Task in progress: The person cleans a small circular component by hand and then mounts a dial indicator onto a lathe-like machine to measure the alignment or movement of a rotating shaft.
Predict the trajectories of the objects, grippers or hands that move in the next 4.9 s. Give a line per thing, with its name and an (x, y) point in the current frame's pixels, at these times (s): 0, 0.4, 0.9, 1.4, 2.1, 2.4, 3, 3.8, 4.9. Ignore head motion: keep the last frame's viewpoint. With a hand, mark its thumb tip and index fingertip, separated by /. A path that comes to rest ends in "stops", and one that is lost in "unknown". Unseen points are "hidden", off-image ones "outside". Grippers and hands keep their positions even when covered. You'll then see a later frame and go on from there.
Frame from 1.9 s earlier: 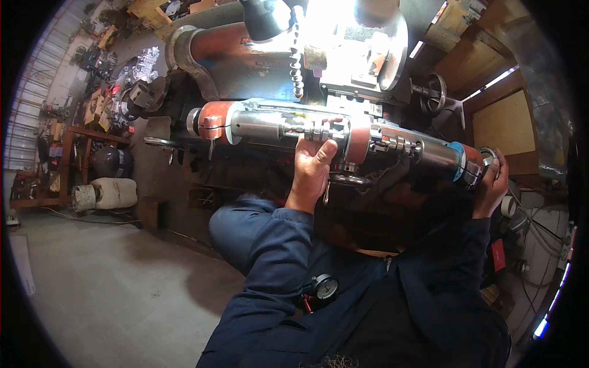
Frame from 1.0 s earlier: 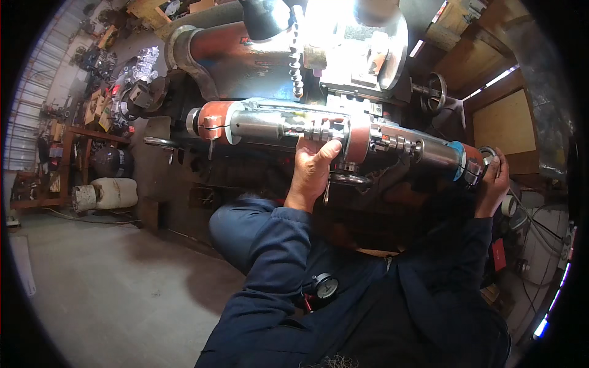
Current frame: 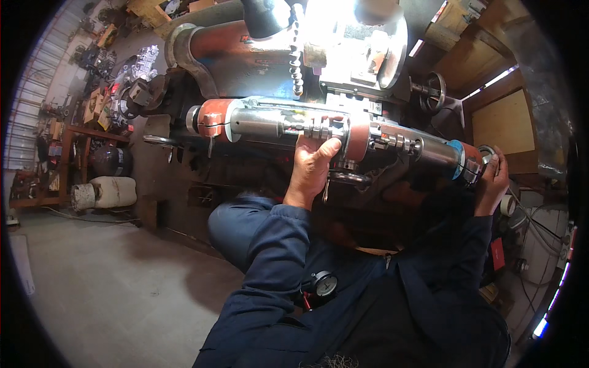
left hand: (338, 142)/(336, 118) (337, 142)/(330, 116) (339, 143)/(333, 117) (339, 144)/(333, 118) (339, 144)/(333, 117) (339, 144)/(330, 116) (337, 144)/(330, 117) (338, 145)/(332, 118) (325, 142)/(317, 117)

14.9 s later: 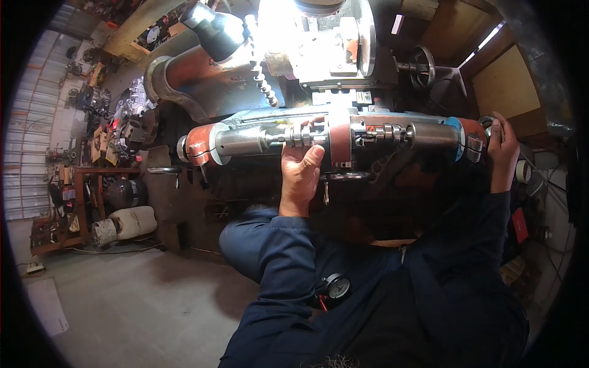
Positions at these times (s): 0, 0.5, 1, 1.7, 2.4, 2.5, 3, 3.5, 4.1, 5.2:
right hand: (497, 120)/(495, 113) (496, 118)/(494, 113) (497, 120)/(496, 113) (498, 120)/(496, 114) (498, 120)/(497, 114) (497, 120)/(496, 113) (497, 120)/(496, 113) (497, 119)/(496, 112) (496, 119)/(495, 112) (505, 129)/(495, 112)

